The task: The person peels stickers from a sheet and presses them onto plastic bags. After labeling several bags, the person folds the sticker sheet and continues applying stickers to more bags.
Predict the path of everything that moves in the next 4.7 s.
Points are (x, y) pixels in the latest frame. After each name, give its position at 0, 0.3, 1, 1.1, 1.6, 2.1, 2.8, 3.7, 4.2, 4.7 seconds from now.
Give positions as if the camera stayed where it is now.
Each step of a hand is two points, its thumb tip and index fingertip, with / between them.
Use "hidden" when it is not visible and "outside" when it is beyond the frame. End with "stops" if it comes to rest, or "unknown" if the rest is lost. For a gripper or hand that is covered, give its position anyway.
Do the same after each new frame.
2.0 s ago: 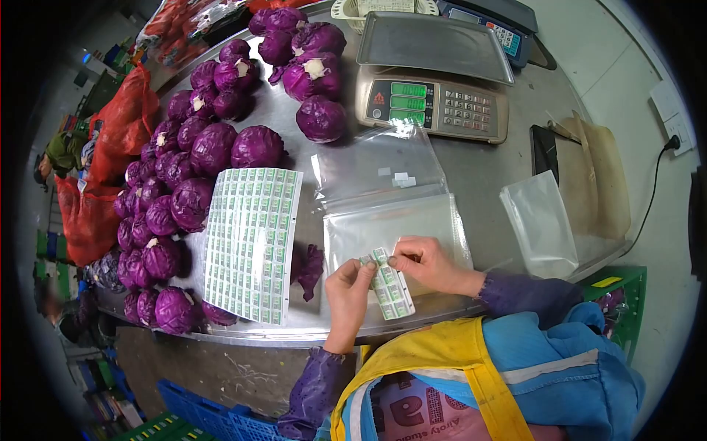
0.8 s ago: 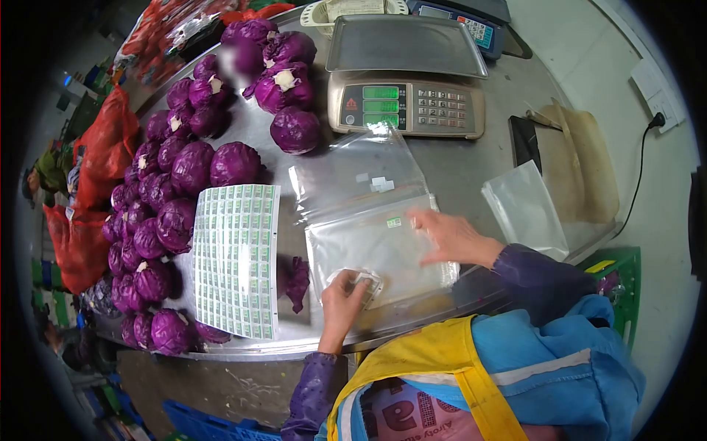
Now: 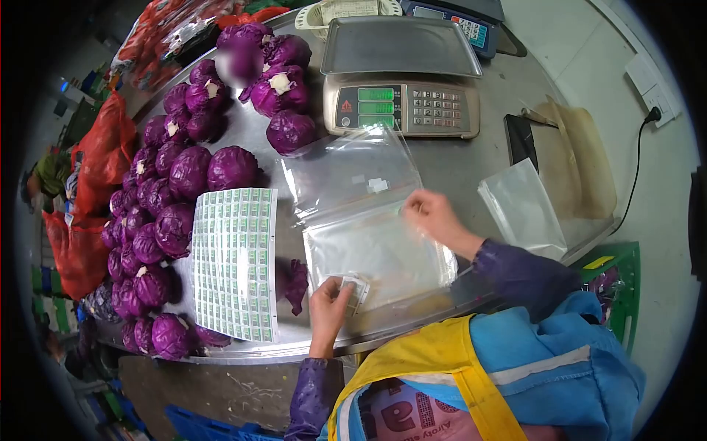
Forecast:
small strip of green stickers: (353, 292) (354, 292) (321, 302) (324, 304) (330, 310) (337, 319) (355, 297) (361, 290) (349, 285) (352, 308)
clear plastic bag: (376, 254) (376, 254) (373, 251) (374, 251) (373, 253) (369, 205) (349, 176) stops
small green sticker: hidden hidden hidden hidden hidden hidden hidden (399, 241) (382, 223) (382, 223)
left hand: (351, 284)/(349, 285) (350, 284)/(347, 284) (306, 284)/(310, 282) (310, 286)/(315, 285) (317, 293)/(321, 291) (329, 301)/(326, 291) (349, 293)/(346, 275) (357, 291)/(356, 295) (343, 288)/(341, 286) (346, 308)/(349, 308)
right hand: (406, 211)/(408, 212) (412, 219)/(418, 211) (423, 256)/(423, 241) (424, 258)/(423, 243) (423, 246)/(423, 243) (424, 191)/(428, 202) (364, 296)/(357, 274) (398, 239)/(400, 238) (411, 221)/(419, 190) (425, 233)/(421, 217)

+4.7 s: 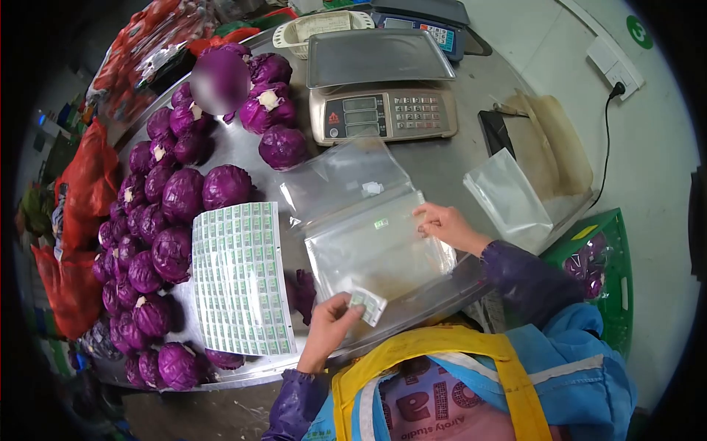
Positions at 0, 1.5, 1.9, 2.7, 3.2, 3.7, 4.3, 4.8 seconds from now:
small strip of green stickers: (367, 305) (359, 294) (347, 274) (365, 286) (364, 281) (351, 278) (355, 289) (388, 303)
clear plastic bag: (378, 249) (362, 211) (343, 180) stops
small green sticker: hidden hidden hidden hidden (405, 200) (383, 218) stops
left hand: (361, 306)/(363, 306) (355, 300)/(345, 275) (349, 285)/(324, 255) (360, 282)/(360, 288) (358, 282)/(362, 296) (348, 284)/(351, 294) (351, 292)/(356, 301) (382, 305)/(384, 312)
right hand: (422, 227)/(415, 213) (411, 179)/(414, 188) (369, 232)/(367, 221) (367, 277)/(369, 268) (403, 206)/(408, 204) (412, 219)/(417, 192) (425, 245)/(409, 220) (419, 242)/(405, 219)

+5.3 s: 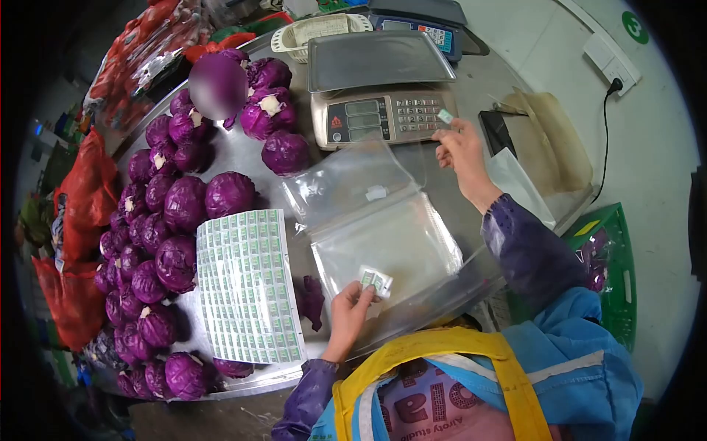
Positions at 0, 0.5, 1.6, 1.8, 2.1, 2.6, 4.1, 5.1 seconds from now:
small strip of green stickers: (374, 282) (365, 278) (368, 278) (371, 275) (372, 282) (360, 287) (380, 297) (379, 300)
small green sticker: (445, 116) (396, 222) hidden hidden hidden hidden hidden hidden
left hand: (372, 288)/(374, 296) (360, 283)/(362, 294) (363, 282)/(367, 294) (366, 284)/(366, 285) (366, 282)/(366, 276) (358, 279)/(359, 281) (378, 281)/(370, 290) (376, 298)/(370, 291)
right hand: (438, 142)/(439, 128) (412, 217)/(421, 208) (390, 233)/(391, 229) (379, 276)/(380, 268) (378, 287)/(380, 277) (375, 293)/(371, 276) (380, 272)/(381, 266) (430, 252)/(416, 224)

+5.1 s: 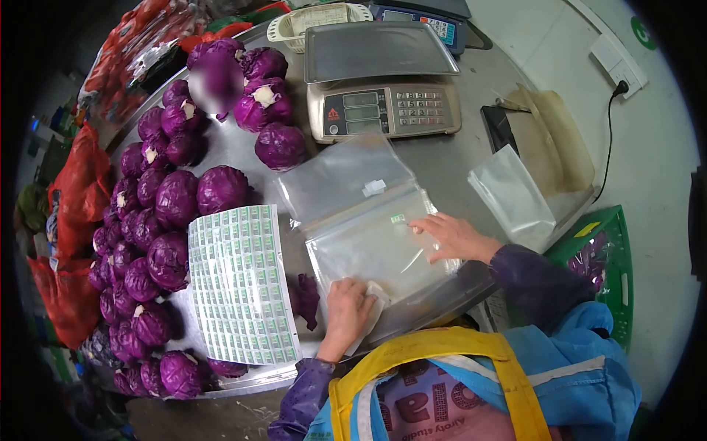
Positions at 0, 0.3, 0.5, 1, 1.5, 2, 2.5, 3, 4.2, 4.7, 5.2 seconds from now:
large sheet of green stickers: (240, 284) (240, 284) (240, 284) (240, 284) (240, 284) (240, 284) (240, 284) (235, 278) (274, 265) (275, 277) (309, 245)
small strip of green stickers: (376, 300) (374, 308) (389, 306) (371, 304) (372, 307) (315, 398) hidden hidden hidden hidden hidden
clear plastic bag: (380, 248) (376, 250) (348, 183) (347, 180) (347, 180) hidden hidden hidden hidden hidden hidden
clear plastic bag: hidden hidden (377, 250) (377, 250) (379, 249) (355, 183) (355, 174) stops
small green sticker: hidden hidden (405, 156) (396, 220) (396, 218) hidden hidden hidden hidden hidden hidden
left hand: (372, 298)/(366, 291) (370, 304)/(363, 298) (383, 304)/(376, 295) (371, 296)/(364, 288) (367, 298)/(360, 292) (314, 389)/(319, 387) (287, 383)/(296, 370) (289, 324)/(294, 312) (254, 333)/(253, 314) (250, 348)/(265, 310) (208, 292)/(208, 272)
right hand: (428, 251)/(415, 223) (427, 231)/(418, 209) (419, 181)/(414, 163) (401, 219)/(407, 210) (425, 241)/(424, 231) (416, 191)/(419, 199) (341, 145)/(344, 145) (303, 319)/(297, 310) (355, 375)/(333, 362) (343, 203)/(313, 180) (339, 143)/(315, 145)

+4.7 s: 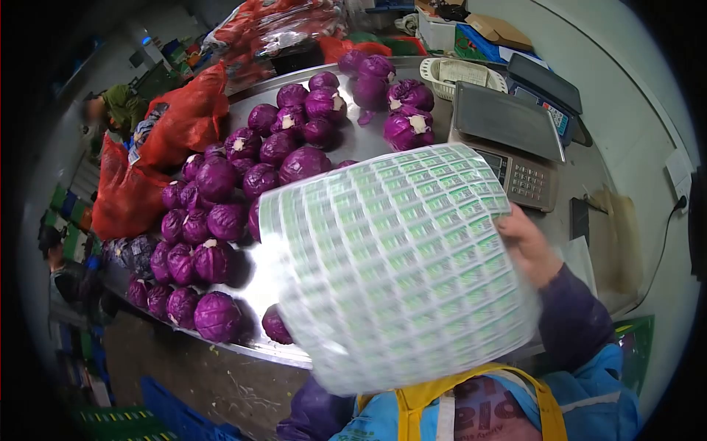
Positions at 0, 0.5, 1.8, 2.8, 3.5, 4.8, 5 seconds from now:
large sheet of green stickers: (398, 265) (430, 252) (377, 244) (357, 265) (368, 259) (397, 254) (399, 254)
left hand: (348, 313)/(372, 289) (328, 252)/(334, 237) (314, 302)/(315, 290) (310, 321)/(301, 311) (304, 318)/(307, 313) (278, 285)/(283, 294) (286, 276)/(289, 283)
right hand: (494, 222)/(472, 201) (499, 184)/(470, 179) (441, 250)/(437, 244) (418, 319)/(424, 291) (443, 289)/(437, 260) (490, 258)/(493, 249) (488, 256)/(492, 246)

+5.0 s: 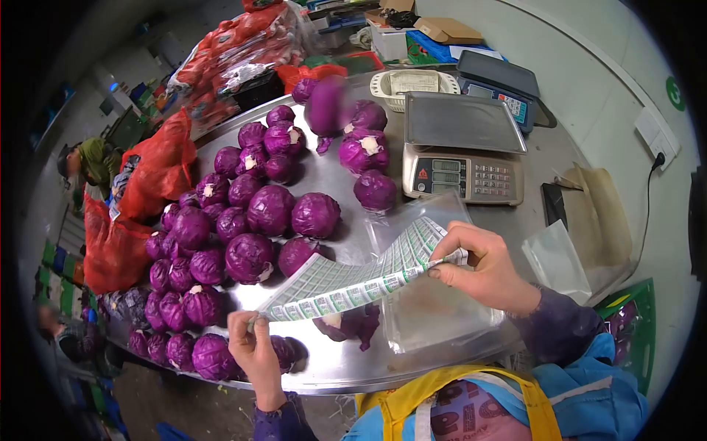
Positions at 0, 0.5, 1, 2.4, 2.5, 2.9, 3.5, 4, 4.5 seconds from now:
large sheet of green stickers: (359, 280) (374, 263) (375, 261) (394, 284) (398, 285) (401, 289) (400, 289) (405, 284) (420, 293)
left hand: (257, 316)/(261, 321) (355, 322)/(335, 293) (383, 301)/(375, 299) (363, 290)/(367, 284) (377, 294)/(374, 285) (394, 298)/(389, 292) (368, 310)/(350, 296) (364, 304)/(351, 294) (392, 300)/(381, 295)
right hand: (433, 274)/(436, 263) (413, 287)/(415, 275) (415, 299)/(420, 289) (446, 286)/(459, 276) (443, 282)/(455, 272) (439, 295)/(439, 283) (468, 278)/(466, 269) (479, 270)/(480, 261) (461, 285)/(462, 278)

